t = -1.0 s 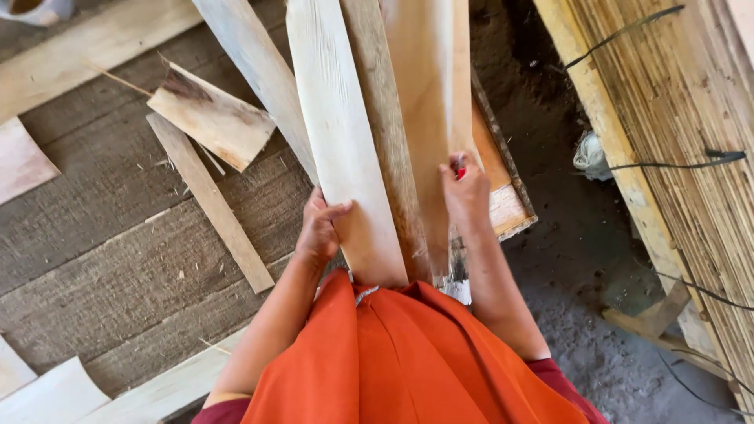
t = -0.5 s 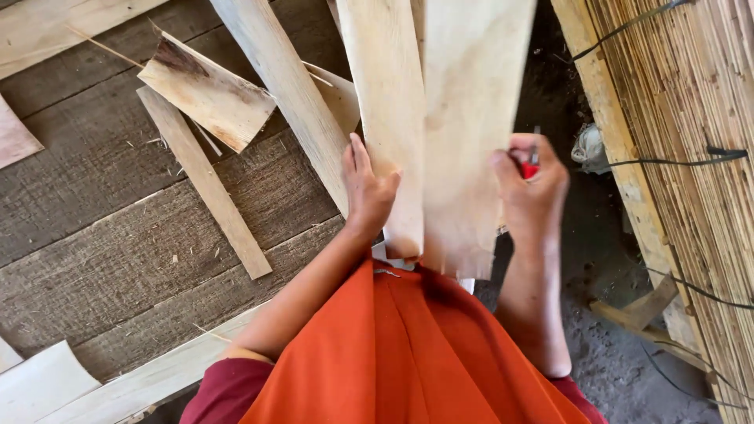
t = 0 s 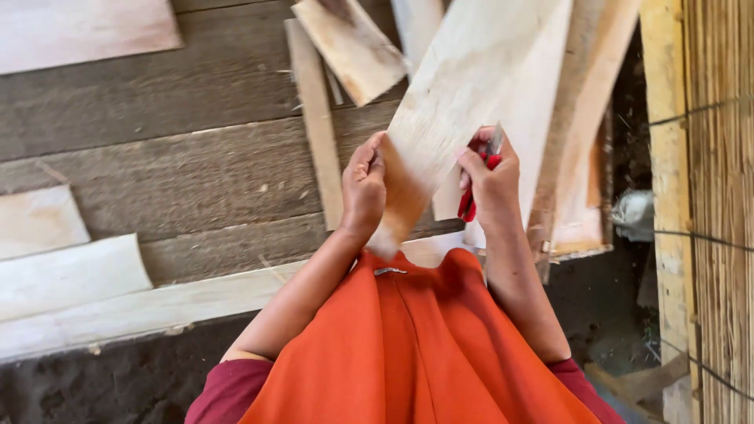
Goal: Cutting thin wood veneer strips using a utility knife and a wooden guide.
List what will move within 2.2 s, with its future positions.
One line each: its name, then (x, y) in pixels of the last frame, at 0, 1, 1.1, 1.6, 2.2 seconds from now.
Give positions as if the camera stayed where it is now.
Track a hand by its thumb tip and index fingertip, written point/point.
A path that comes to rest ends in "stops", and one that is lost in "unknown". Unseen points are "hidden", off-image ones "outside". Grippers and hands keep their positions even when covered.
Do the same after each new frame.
red utility knife: (481, 177) (220, 208) (201, 218) (86, 237) (63, 223)
long wide tan veneer strip: (477, 65) (201, 141) (191, 148) (80, 175) (49, 168)
left hand: (380, 160)/(383, 132) (135, 223)/(106, 184) (127, 224)/(103, 184) (39, 218)/(7, 187) (12, 205)/outside
right hand: (462, 145)/(469, 144) (208, 166)/(217, 177) (187, 177)/(195, 185) (68, 198)/(81, 203) (42, 185)/(59, 189)

